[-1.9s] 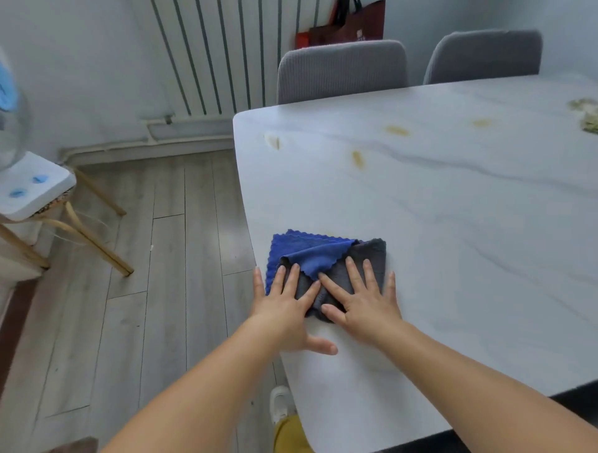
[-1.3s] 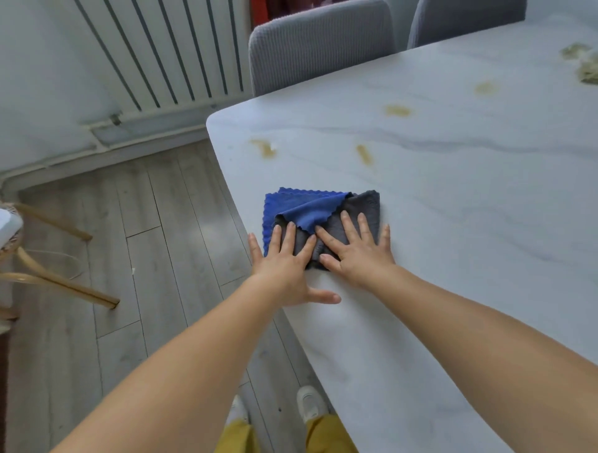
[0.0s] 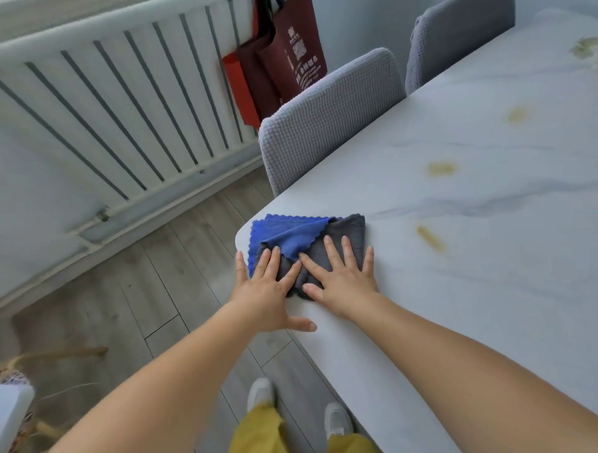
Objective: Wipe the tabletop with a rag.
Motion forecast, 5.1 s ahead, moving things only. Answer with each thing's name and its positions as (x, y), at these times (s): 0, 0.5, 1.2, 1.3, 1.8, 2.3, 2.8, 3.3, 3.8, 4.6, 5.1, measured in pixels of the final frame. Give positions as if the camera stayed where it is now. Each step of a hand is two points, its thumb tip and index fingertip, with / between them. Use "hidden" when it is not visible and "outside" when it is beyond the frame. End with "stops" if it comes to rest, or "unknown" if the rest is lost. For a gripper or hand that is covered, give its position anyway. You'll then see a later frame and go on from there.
blue and gray rag: (306, 248) (320, 202) (334, 212) (346, 200) (433, 216) (442, 268) (399, 260) (432, 238) (531, 242) (520, 199) (417, 180)
left hand: (318, 324)/(300, 254) (308, 263)/(313, 208) (305, 278)/(329, 219) (324, 262)/(342, 206) (400, 280)/(425, 224) (384, 328)/(428, 270) (344, 318)/(387, 263) (386, 293)/(424, 243) (481, 288)/(520, 243) (487, 246)/(506, 200) (377, 227)/(406, 180)
right hand: (302, 281)/(301, 249) (307, 230)/(317, 204) (319, 245)/(330, 217) (332, 230)/(343, 204) (411, 247)/(427, 222) (411, 293)/(433, 269) (371, 288)/(390, 261) (404, 268)/(425, 242) (494, 260)/(522, 242) (489, 218)/(511, 200) (391, 204)/(409, 183)

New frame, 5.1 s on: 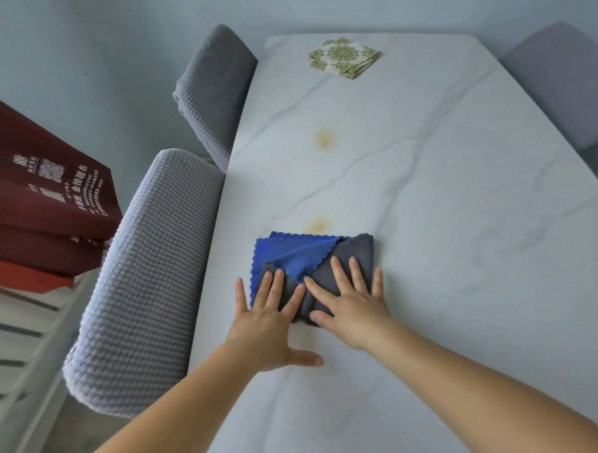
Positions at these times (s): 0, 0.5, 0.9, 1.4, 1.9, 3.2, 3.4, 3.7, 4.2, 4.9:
blue and gray rag: (312, 268) (287, 226) (273, 183) (269, 188) (316, 238) (291, 341) (285, 327) (268, 290) (270, 234) (290, 161)
left hand: (323, 359)/(303, 276) (303, 294)/(280, 232) (292, 231)/(267, 188) (290, 237)/(264, 195) (332, 317)/(316, 248) outside/(285, 354) (283, 445)/(276, 336) (231, 379)/(257, 295) (229, 297)/(263, 237) (249, 195)/(283, 167)
right hand: (308, 308)/(304, 271) (285, 259)/(282, 229) (270, 209)/(270, 185) (266, 216)/(265, 191) (316, 275)/(314, 241) (289, 389)/(286, 341) (274, 371)/(279, 325) (247, 325)/(263, 289) (250, 261)/(269, 234) (266, 178)/(288, 163)

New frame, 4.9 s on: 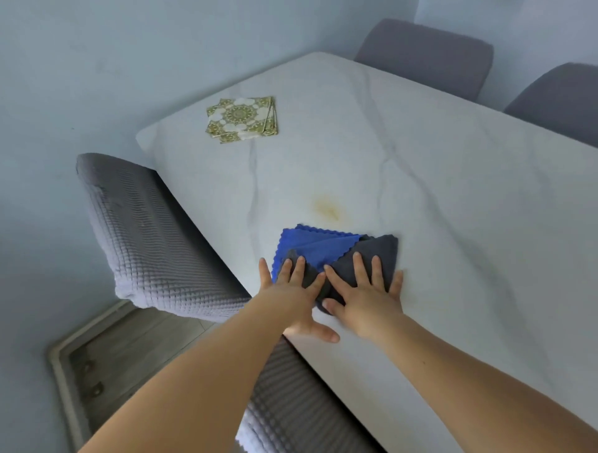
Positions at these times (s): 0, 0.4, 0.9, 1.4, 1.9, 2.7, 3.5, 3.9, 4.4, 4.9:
blue and gray rag: (335, 260) (315, 216) (323, 148) (313, 147) (332, 190) (357, 132) (231, 141) (176, 144) (194, 173) (290, 228)
left hand: (338, 336)/(324, 270) (315, 288)/(322, 233) (319, 209)/(329, 171) (304, 209)/(324, 172) (297, 252)/(344, 218) (343, 189)/(358, 156) (222, 204)/(248, 171) (169, 210)/(203, 177) (182, 237)/(222, 208) (260, 293)/(305, 257)
right hand: (322, 296)/(326, 261) (313, 255)/(325, 228) (319, 188)/(331, 168) (312, 189)/(328, 171) (321, 232)/(348, 216) (348, 170)/(366, 154) (239, 185)/(256, 168) (192, 190)/(210, 172) (209, 221)/(228, 200) (288, 271)/(312, 250)

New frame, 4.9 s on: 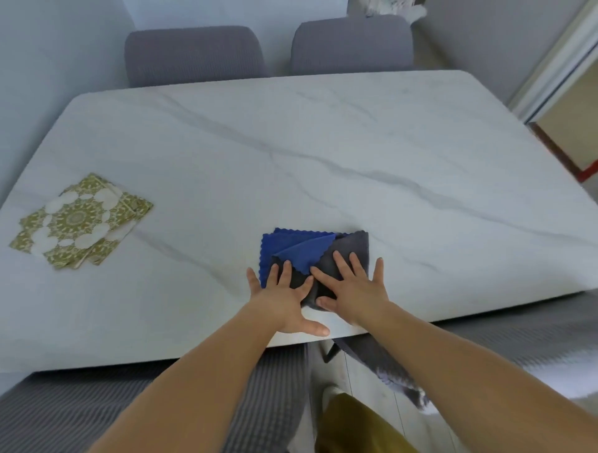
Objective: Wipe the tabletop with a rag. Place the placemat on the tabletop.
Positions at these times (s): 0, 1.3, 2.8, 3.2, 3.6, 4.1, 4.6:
blue and gray rag: (314, 261) (510, 245) hidden hidden hidden hidden hidden
green and white patterned placemat: (78, 219) (78, 219) (93, 219) (89, 208) (80, 171) (137, 166) (145, 153)
stack of green patterned placemats: (83, 226) (83, 226) (96, 229) (96, 217) (82, 186) (119, 194) (105, 186)
left hand: (328, 329)/(312, 273) (273, 261)/(277, 270) (65, 237)/(57, 236) (85, 228)/(96, 239) (33, 192)/(89, 183) (84, 185)/(114, 182) (88, 178)/(105, 173)
right hand: (316, 294)/(311, 263) (336, 244)/(339, 250) (107, 210)/(133, 207) (93, 196)/(109, 185) (101, 167)/(113, 160) (169, 167)/(169, 161) (181, 143)/(175, 143)

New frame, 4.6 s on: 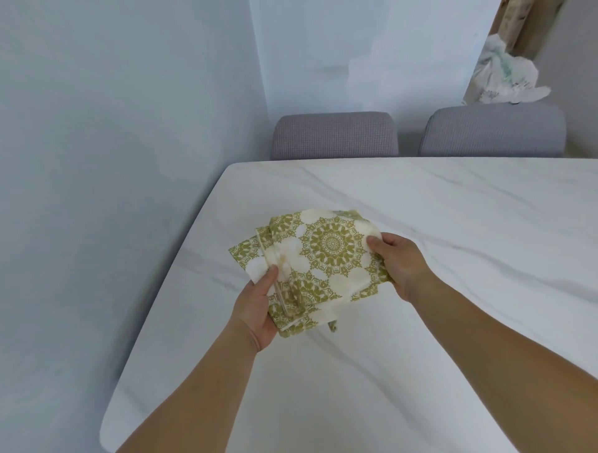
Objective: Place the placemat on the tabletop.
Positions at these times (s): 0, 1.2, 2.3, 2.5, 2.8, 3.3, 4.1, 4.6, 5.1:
green and white patterned placemat: (332, 246) (350, 243) (343, 263) (342, 260) (347, 209) (332, 170) (324, 187) (329, 190) (329, 190)
green and white patterned placemat: hidden (286, 265) (272, 247) (275, 244) (282, 221) (282, 211) (275, 211) (279, 208) (329, 261)
stack of green patterned placemats: (290, 276) (274, 265) (261, 245) (266, 240) (273, 219) (274, 208) (267, 208) (271, 206) (271, 270)
left hand: (281, 268)/(289, 260) (281, 257)/(280, 250) (265, 238)/(264, 230) (268, 234)/(267, 226) (277, 212)/(277, 206) (279, 202)/(278, 195) (270, 204)/(270, 197) (275, 201)/(278, 194) (286, 259)/(298, 256)
right hand: (366, 238)/(362, 239) (366, 234)/(360, 223) (362, 267)/(386, 259) (361, 260)/(373, 255) (367, 202)/(370, 202) (346, 170)/(354, 169) (336, 205)/(333, 200) (319, 206)/(320, 210) (348, 265)/(340, 267)

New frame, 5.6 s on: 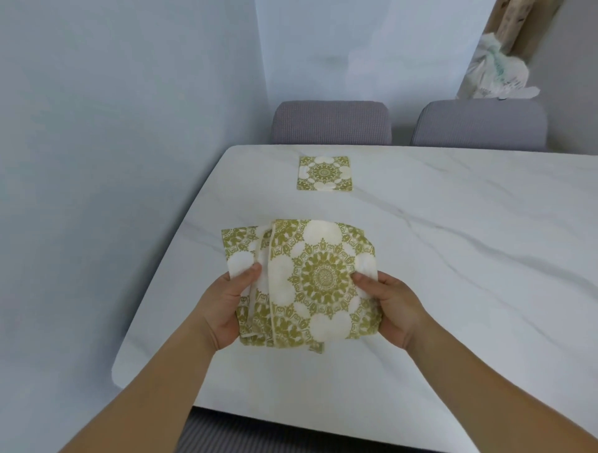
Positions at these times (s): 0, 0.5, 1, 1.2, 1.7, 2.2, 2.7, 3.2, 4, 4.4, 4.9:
green and white patterned placemat: (323, 279) (325, 301) (348, 350) (342, 376) (326, 339) (328, 339) (325, 344) stops
stack of green patterned placemats: (252, 283) (247, 296) (221, 287) (201, 288) (203, 281) (217, 280) (339, 285) (494, 314) outside outside outside
left hand: (262, 267)/(275, 263) (269, 280)/(286, 280) (206, 273)/(219, 270) (192, 273)/(203, 269) (192, 267)/(204, 263) (206, 266)/(221, 262) (329, 270)/(346, 270) (485, 310)/(465, 296) outside outside/(592, 273) outside/(584, 228)
right hand: (350, 278)/(342, 275) (344, 286)/(335, 277) (359, 337)/(359, 328) (355, 358)/(354, 345) (345, 322)/(347, 318) (346, 329)/(372, 297) (386, 302)/(357, 317) (549, 334)/(529, 327) outside outside outside

